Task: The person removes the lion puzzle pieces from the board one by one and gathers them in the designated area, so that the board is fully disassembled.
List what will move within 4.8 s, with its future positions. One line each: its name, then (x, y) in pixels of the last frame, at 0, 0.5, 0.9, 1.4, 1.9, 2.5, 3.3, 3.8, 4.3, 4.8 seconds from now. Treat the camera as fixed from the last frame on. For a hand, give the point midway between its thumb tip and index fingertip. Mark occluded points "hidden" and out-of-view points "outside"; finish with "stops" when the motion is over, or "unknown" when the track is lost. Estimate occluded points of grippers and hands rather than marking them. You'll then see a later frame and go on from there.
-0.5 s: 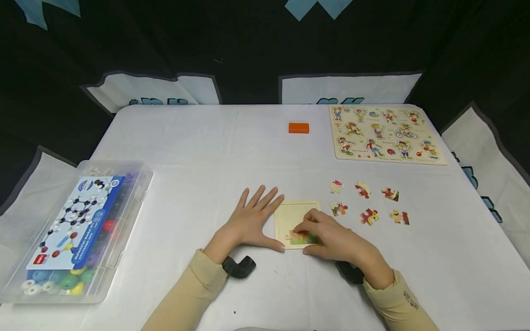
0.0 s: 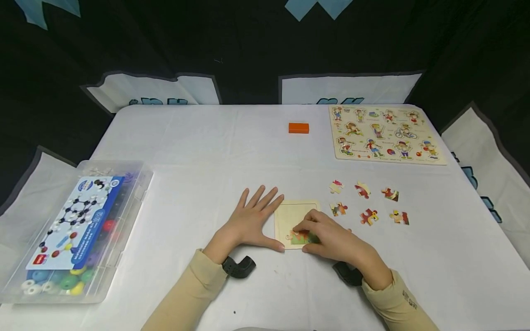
green and orange jigsaw piece: (298, 237) (297, 237) (298, 237) (299, 236) (298, 237) (299, 236) (345, 225) (377, 240) stops
right hand: (291, 239) (293, 243) (289, 238) (289, 239) (289, 238) (291, 235) (338, 225) (368, 240) (357, 227) (304, 231)

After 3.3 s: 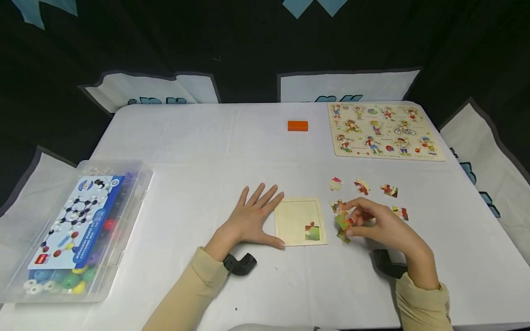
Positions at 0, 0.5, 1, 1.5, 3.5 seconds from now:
green and orange jigsaw piece: (344, 222) (376, 236) stops
right hand: (337, 221) (368, 236) (356, 224) (304, 228) unknown

